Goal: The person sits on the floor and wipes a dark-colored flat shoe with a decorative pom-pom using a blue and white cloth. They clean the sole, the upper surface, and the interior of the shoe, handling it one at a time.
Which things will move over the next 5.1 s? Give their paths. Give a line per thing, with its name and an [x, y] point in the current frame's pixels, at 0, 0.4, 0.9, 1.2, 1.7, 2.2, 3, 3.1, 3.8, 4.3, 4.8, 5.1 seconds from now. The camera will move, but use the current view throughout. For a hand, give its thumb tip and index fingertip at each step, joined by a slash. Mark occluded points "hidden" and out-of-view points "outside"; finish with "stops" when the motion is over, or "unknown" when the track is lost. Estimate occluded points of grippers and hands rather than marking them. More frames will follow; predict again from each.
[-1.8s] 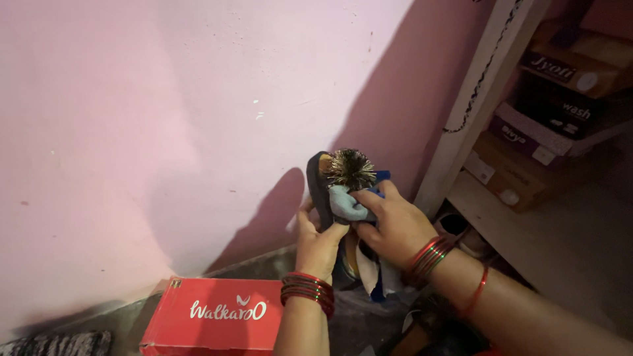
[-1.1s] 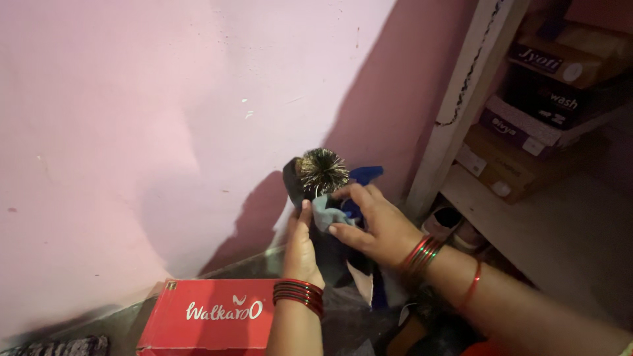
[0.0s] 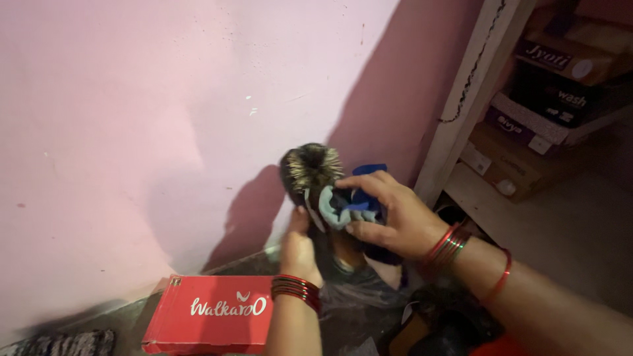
dark flat sandal with gold pom-pom: [322, 206] [313, 199] [322, 205] [297, 208] [288, 206] [302, 208] [326, 216] [344, 223] [329, 220] [339, 224] [348, 215] [317, 205]
blue and white cloth: [354, 209] [345, 227] [339, 226] [362, 259] [352, 254] [352, 247] [369, 181] [374, 170] [372, 188] [375, 186] [386, 171] [379, 163]
left hand: [302, 209]/[315, 197] [294, 195]/[304, 190] [298, 197]/[324, 187] [274, 194]/[300, 187] [253, 206]/[283, 195] [296, 210]/[303, 203] [332, 232]/[328, 209] [348, 246]/[344, 218] [334, 242]/[332, 217] [342, 246]/[340, 222] [351, 231]/[351, 226] [316, 220]/[313, 200]
right hand: [355, 236]/[339, 191] [349, 256]/[329, 215] [347, 250]/[323, 208] [379, 277]/[340, 248] [365, 276]/[329, 239] [363, 265]/[331, 230] [368, 202]/[361, 156] [370, 193]/[367, 146] [368, 206]/[354, 167] [373, 206]/[356, 168] [382, 185]/[374, 146] [375, 179]/[367, 137]

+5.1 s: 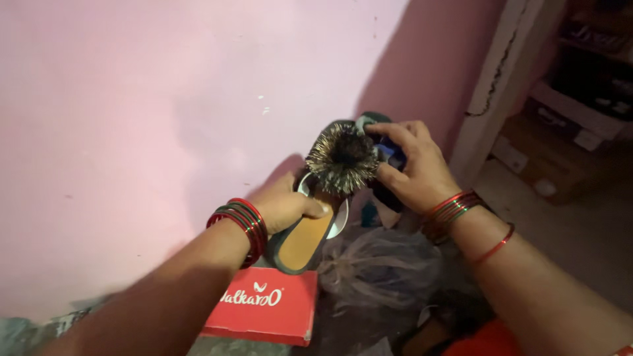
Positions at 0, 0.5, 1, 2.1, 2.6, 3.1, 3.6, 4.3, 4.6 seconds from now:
dark flat sandal with gold pom-pom: [326, 196] [306, 230] [304, 228] [290, 201] [289, 209] [275, 197] [291, 207] stops
blue and white cloth: [386, 154] [362, 178] [348, 170] [357, 181] [352, 195] [346, 218] [329, 231] [327, 224] [324, 227]
left hand: [324, 210]/[323, 191] [300, 251]/[294, 189] [300, 244]/[298, 181] [294, 209]/[274, 161] [288, 211]/[289, 189] [274, 201]/[262, 180] [291, 205]/[275, 201] [298, 194]/[307, 192] [286, 175]/[290, 184]
right hand: [382, 170]/[374, 129] [385, 207]/[349, 195] [365, 198]/[333, 174] [359, 205]/[349, 170] [358, 217]/[341, 180] [360, 239]/[334, 212] [344, 256]/[313, 227] [332, 245]/[314, 197] [323, 257]/[305, 205]

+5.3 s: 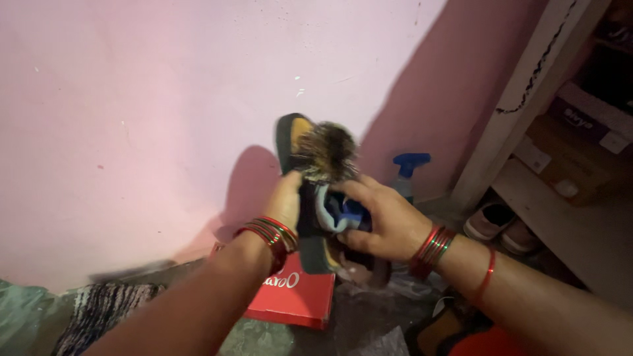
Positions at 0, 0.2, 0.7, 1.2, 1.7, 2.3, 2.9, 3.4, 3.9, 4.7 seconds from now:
dark flat sandal with gold pom-pom: [313, 191] [317, 193] [316, 202] [313, 202] [312, 202] [319, 203] stops
blue and white cloth: [343, 214] [347, 222] [346, 225] [343, 223] [340, 227] [351, 230] [351, 231] [350, 233] [348, 230] [348, 243]
left hand: [300, 168]/[322, 174] [313, 176]/[327, 181] [311, 176]/[327, 189] [302, 174]/[322, 187] [304, 173]/[328, 183] [310, 179]/[320, 192] [306, 174]/[317, 187] [311, 176]/[330, 187] [310, 171]/[332, 182] [306, 173]/[329, 182]
right hand: [350, 238]/[335, 195] [346, 244]/[337, 191] [339, 248]/[335, 196] [333, 249]/[328, 198] [341, 252]/[328, 197] [355, 251]/[334, 202] [355, 252]/[333, 205] [354, 253]/[333, 203] [354, 252]/[334, 203] [357, 266]/[333, 217]

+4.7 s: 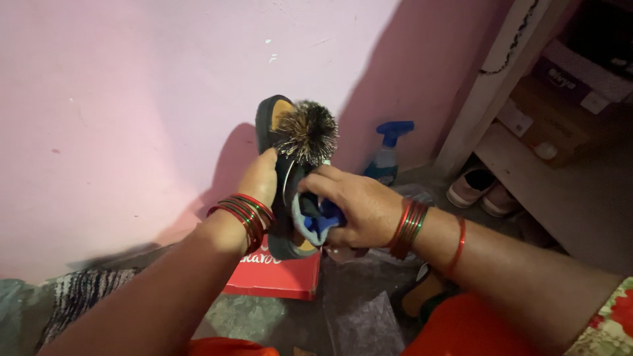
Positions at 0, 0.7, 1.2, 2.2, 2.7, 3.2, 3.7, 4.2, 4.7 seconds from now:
dark flat sandal with gold pom-pom: [291, 176] [293, 181] [260, 161] [226, 123] [254, 124] [263, 133] [268, 134] [262, 135] [273, 146]
blue and white cloth: [318, 217] [319, 193] [315, 198] [344, 109] [365, 91] [350, 105] [339, 122] [337, 132] [341, 135]
left hand: [277, 148]/[302, 156] [280, 150]/[306, 158] [240, 136]/[267, 148] [254, 127]/[282, 126] [244, 118]/[271, 112] [241, 114]/[267, 108] [239, 116]/[265, 110] [236, 116]/[261, 113] [242, 128]/[262, 120]
right hand: [328, 239]/[302, 192] [325, 217]/[311, 170] [329, 227]/[301, 184] [354, 142]/[334, 92] [366, 124]/[374, 60] [356, 142]/[349, 85] [347, 158]/[339, 102] [341, 163]/[331, 112] [350, 170]/[333, 117]

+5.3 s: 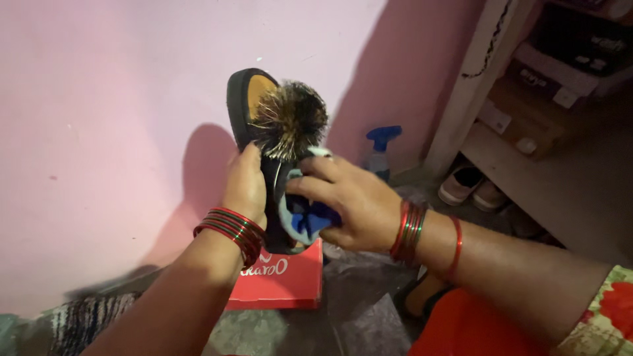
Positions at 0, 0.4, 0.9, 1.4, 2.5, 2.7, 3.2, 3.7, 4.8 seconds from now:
dark flat sandal with gold pom-pom: [273, 161] [260, 160] [261, 164] [254, 168] [270, 192] [287, 199] [299, 203] [300, 207] [296, 200]
blue and white cloth: [306, 209] [305, 197] [307, 172] [338, 142] [334, 140] [333, 147] [346, 153] [338, 156] [346, 149]
left hand: [255, 141]/[279, 139] [237, 140]/[275, 139] [239, 143]/[270, 141] [241, 151]/[261, 154] [253, 168]/[278, 171] [267, 172]/[293, 176] [279, 176]/[306, 184] [279, 175]/[302, 182] [281, 173]/[303, 178]
right hand: [322, 230]/[288, 184] [324, 229]/[290, 182] [325, 203]/[295, 157] [344, 174]/[331, 123] [338, 172]/[326, 118] [332, 178]/[315, 123] [339, 176]/[323, 120] [334, 186]/[322, 130] [339, 182]/[326, 126]

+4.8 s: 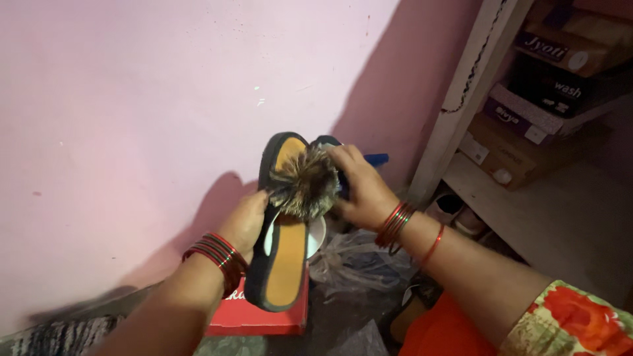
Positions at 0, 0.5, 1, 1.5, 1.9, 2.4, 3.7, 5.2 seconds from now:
dark flat sandal with gold pom-pom: [287, 218] [274, 220] [270, 229] [272, 231] [274, 234] [282, 210] [272, 186] [259, 274]
blue and white cloth: [335, 172] [324, 165] [321, 164] [325, 168] [302, 187] [340, 173] [303, 215] [304, 233]
left hand: [274, 191]/[294, 197] [268, 195]/[282, 209] [279, 210]/[288, 210] [279, 221]/[282, 225] [283, 223]/[287, 208] [272, 197]/[285, 181] [256, 173]/[265, 171] [242, 252]/[238, 258]
right hand: [328, 202]/[318, 150] [328, 197]/[314, 147] [328, 192]/[306, 155] [345, 196]/[314, 158] [322, 203]/[291, 180] [335, 192]/[328, 138] [308, 248]/[292, 198] [323, 250]/[289, 227]

